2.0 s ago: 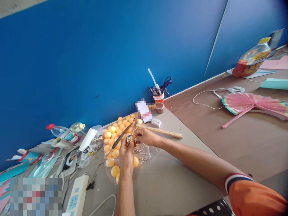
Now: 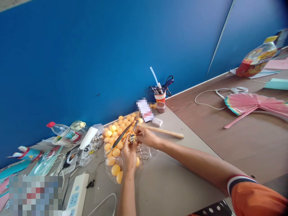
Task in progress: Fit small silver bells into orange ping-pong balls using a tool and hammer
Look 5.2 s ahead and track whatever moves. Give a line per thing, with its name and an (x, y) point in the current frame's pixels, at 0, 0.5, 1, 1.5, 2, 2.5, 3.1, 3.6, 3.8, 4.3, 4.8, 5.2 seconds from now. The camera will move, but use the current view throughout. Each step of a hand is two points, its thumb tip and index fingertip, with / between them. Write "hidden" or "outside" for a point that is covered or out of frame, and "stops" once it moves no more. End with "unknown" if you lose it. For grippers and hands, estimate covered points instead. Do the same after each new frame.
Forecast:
right hand: (136, 139)/(136, 135) (140, 143)/(140, 143) (141, 148)/(139, 147) (140, 137)/(138, 140) (135, 136)/(137, 135) (134, 137)/(136, 136) (134, 137)/(137, 137) (134, 138)/(137, 137) (134, 137)/(137, 137) (135, 138)/(138, 137) stops

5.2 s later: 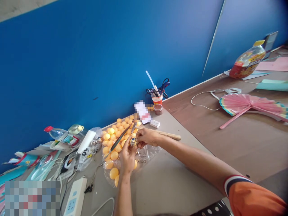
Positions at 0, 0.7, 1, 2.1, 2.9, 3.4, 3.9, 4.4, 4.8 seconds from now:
orange ping-pong ball with silver studs: (133, 142) (127, 141) (126, 144) (131, 143) (130, 143) (130, 143) (130, 144) (132, 143) (125, 144)
left hand: (137, 144)/(133, 136) (128, 142)/(127, 135) (128, 141)/(127, 137) (136, 143)/(132, 136) (132, 143)/(131, 135) (130, 142)/(130, 138) (133, 143)/(132, 139) (136, 143)/(133, 139) (129, 142)/(127, 139)
right hand: (134, 141)/(137, 139) (132, 138)/(137, 138) (135, 140)/(138, 140) (153, 133)/(152, 135) (162, 136)/(157, 131) (162, 137)/(157, 132) (162, 137)/(157, 133) (162, 137)/(157, 133) (159, 131)/(158, 133)

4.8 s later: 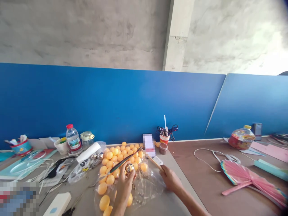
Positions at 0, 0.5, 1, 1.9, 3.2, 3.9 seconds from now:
wooden-handled hammer: (158, 167) (150, 169) (150, 176) (151, 172) (150, 173) (148, 175)
left hand: (135, 167)/(131, 163) (133, 166)/(129, 163) (131, 168)/(128, 163) (129, 169)/(127, 162) stops
right hand: (161, 170)/(160, 172) (147, 175)/(149, 174) (148, 182)/(148, 182) (148, 177)/(152, 181) (148, 181)/(152, 183) (148, 180)/(152, 183)

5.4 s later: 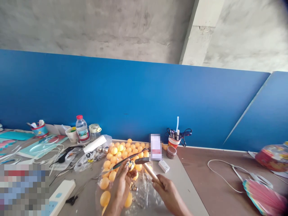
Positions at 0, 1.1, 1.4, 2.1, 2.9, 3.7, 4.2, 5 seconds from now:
orange ping-pong ball with silver studs: (130, 166) (140, 175) (142, 179) (144, 183) stops
wooden-handled hammer: (156, 178) (167, 176) (168, 177) stops
left hand: (131, 165)/(130, 159) (137, 177)/(140, 169) (137, 181)/(144, 173) (137, 184)/(144, 175) (139, 176)/(141, 170) (138, 174)/(140, 170) (139, 174)/(139, 169) (140, 175)/(139, 170)
right hand: (152, 184)/(154, 188) (164, 177)/(160, 174) (164, 178)/(161, 174) (164, 177)/(161, 175) (164, 172)/(162, 165) (160, 156)/(159, 152) (162, 156)/(160, 152) (159, 158)/(158, 152)

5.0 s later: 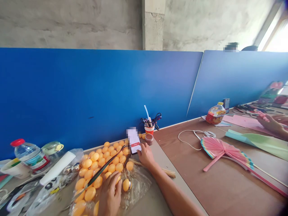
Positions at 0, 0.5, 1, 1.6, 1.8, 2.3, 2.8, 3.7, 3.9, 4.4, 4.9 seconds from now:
orange ping-pong ball with silver studs: (126, 185) (126, 185) (126, 185) (126, 185) (126, 185) (126, 185) (126, 185) (130, 184) (122, 178) (114, 173) (103, 174)
left hand: (120, 179)/(120, 173) (120, 180)/(121, 174) (120, 179)/(121, 173) (120, 179)/(121, 174) (120, 180)/(120, 174) (120, 180)/(121, 175) (121, 181)/(122, 176) (124, 190)/(131, 179) (123, 181)/(123, 174) (112, 177)/(111, 169) (100, 178)/(100, 169)
right hand: (140, 150)/(138, 145) (140, 151)/(139, 143) (139, 151)/(138, 143) (138, 152)/(137, 143) (138, 152)/(137, 143) (138, 151)/(137, 143) (140, 151)/(137, 143) (124, 167)/(122, 171) (123, 167)/(120, 171) (121, 172)/(118, 169) (126, 175)/(121, 179)

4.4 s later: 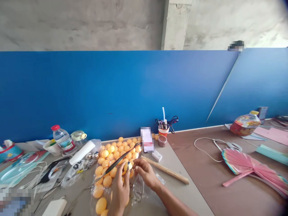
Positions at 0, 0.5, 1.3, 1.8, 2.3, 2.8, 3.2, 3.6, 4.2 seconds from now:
orange ping-pong ball with silver studs: (129, 166) (119, 165) (124, 166) (126, 167) (123, 166) (124, 166) (126, 168) (130, 168) (130, 167)
left hand: (126, 170)/(126, 162) (116, 168)/(116, 160) (124, 168)/(123, 161) (127, 169)/(125, 162) (121, 167)/(122, 160) (120, 167)/(123, 161) (123, 168)/(126, 163) (129, 169)/(128, 164) (130, 170)/(128, 163)
right hand: (135, 166)/(131, 163) (139, 171)/(134, 173) (137, 167)/(137, 170) (138, 169)/(138, 170) (137, 171)/(137, 171) (136, 171)/(136, 171) (133, 174)/(134, 174) (134, 171)/(135, 172) (133, 171)/(134, 172)

